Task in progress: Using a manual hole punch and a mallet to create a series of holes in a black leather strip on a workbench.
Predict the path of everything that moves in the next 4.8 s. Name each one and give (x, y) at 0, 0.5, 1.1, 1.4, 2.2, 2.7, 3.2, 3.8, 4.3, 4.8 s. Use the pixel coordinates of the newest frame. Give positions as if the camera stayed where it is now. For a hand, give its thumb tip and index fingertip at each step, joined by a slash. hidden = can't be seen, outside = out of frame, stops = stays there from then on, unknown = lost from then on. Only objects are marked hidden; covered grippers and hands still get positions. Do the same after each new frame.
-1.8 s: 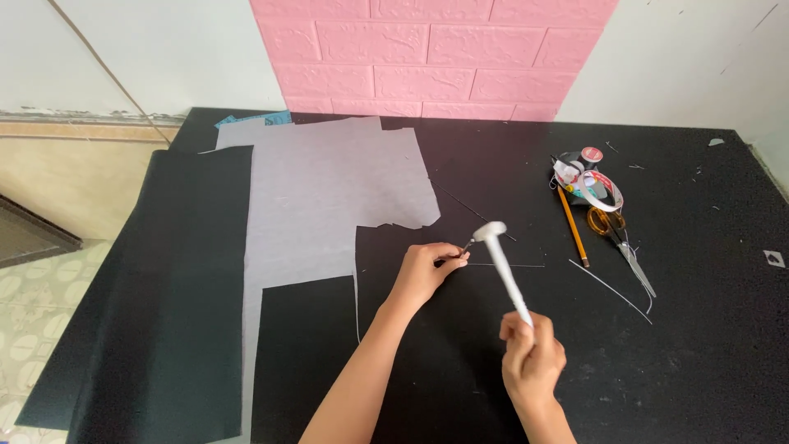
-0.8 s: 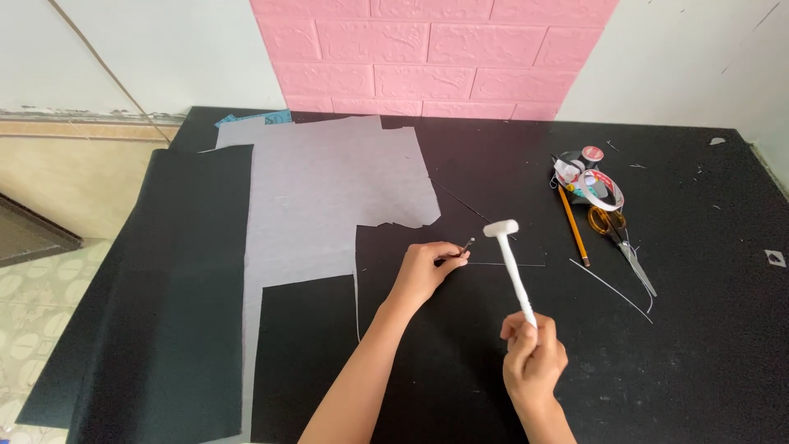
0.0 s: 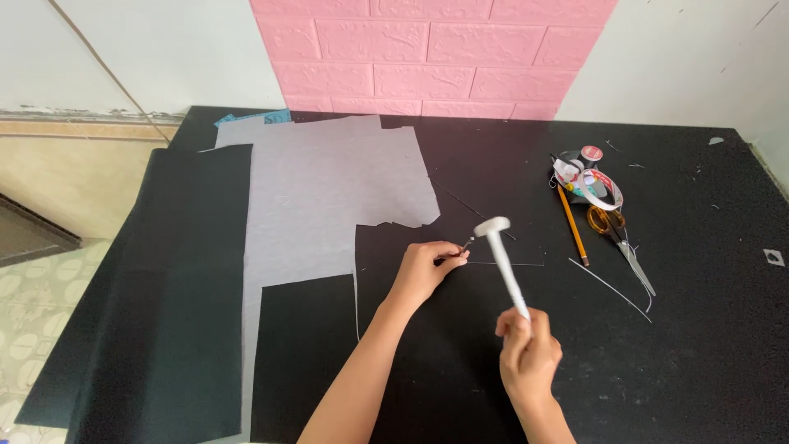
white plastic mallet: (508, 273) (513, 275) (511, 274) (499, 273) (501, 277) (509, 273) (512, 275) (517, 278) (511, 245) (511, 245)
left hand: (466, 257)/(467, 259) (465, 258)/(466, 258) (465, 258)/(466, 260) (466, 258)/(467, 259) (465, 258)/(467, 258) (466, 258)/(467, 259) (466, 258)/(466, 259) (461, 254)/(463, 255) (448, 257)/(458, 253) (448, 253)/(459, 251)
right hand: (523, 318)/(506, 325) (534, 322)/(511, 327) (528, 322)/(509, 322) (517, 317)/(504, 316) (526, 319)/(507, 318) (525, 319)/(508, 317) (532, 322)/(512, 320) (521, 295)/(533, 288) (456, 244)/(460, 251) (460, 241)/(464, 257)

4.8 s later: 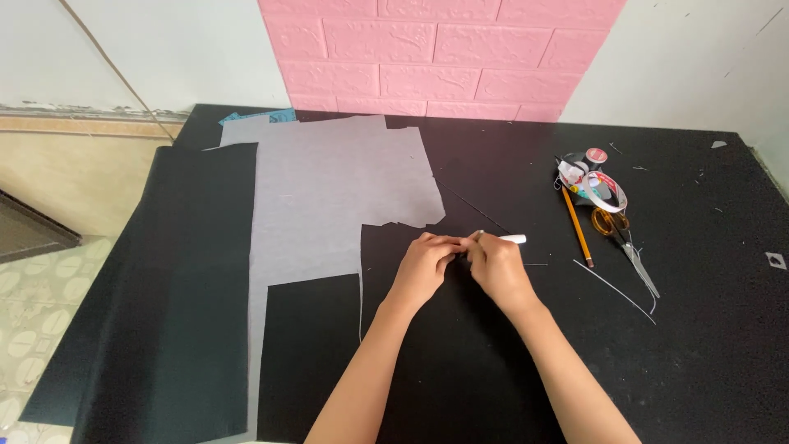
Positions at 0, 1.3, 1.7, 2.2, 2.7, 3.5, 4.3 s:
white plastic mallet: (519, 245) (519, 245) (519, 245) (519, 245) (519, 245) (523, 268) (536, 265)
left hand: (454, 253)/(465, 252) (451, 252)/(460, 250) (450, 252)/(461, 251) (446, 246)/(469, 222) (484, 239)/(485, 230) (473, 256)/(478, 249) (474, 257)/(478, 251)
right hand: (466, 242)/(470, 258) (461, 244)/(464, 252) (460, 245)/(467, 254) (463, 248)/(470, 260) (471, 254)/(473, 251) (533, 289)/(518, 292) (517, 299)/(502, 291)

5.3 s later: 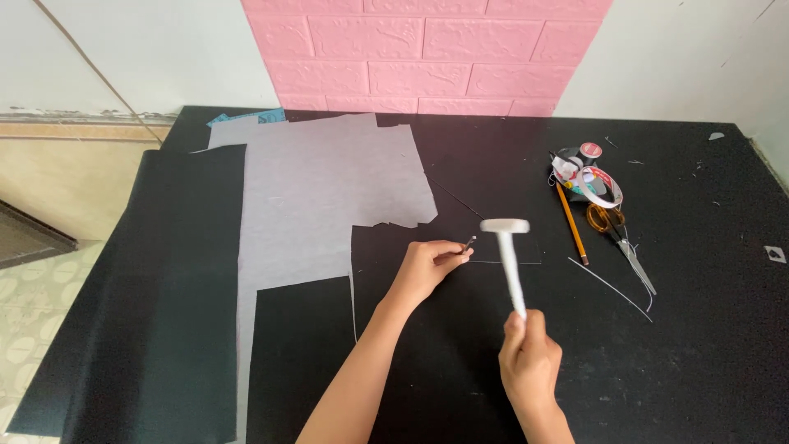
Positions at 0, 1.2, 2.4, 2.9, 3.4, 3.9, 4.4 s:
right hand: (516, 319)/(515, 331) (515, 324)/(511, 320) (534, 322)/(522, 320) (519, 319)/(510, 318) (533, 322)/(520, 320) (522, 320)/(512, 323) (531, 322)/(519, 321)

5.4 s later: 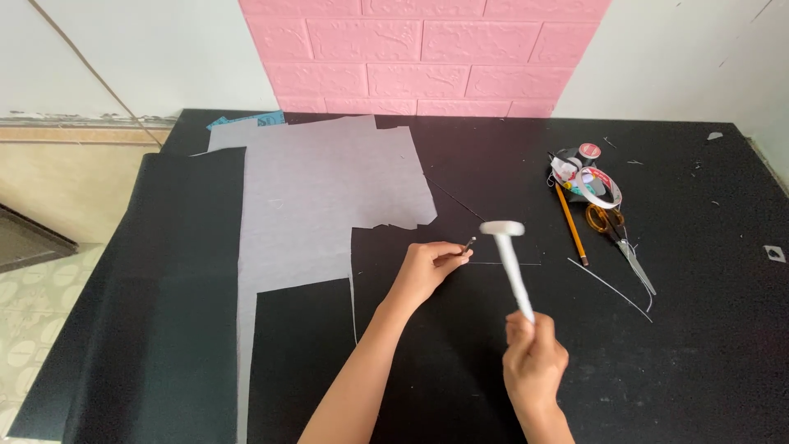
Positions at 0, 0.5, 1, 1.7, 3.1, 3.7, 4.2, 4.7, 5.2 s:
right hand: (527, 321)/(516, 320) (530, 324)/(517, 321) (526, 321)/(514, 326) (531, 323)/(517, 332) (524, 320)/(514, 335) (522, 319)/(513, 327) (531, 321)/(518, 334) (535, 323)/(520, 336) (524, 319)/(512, 332)

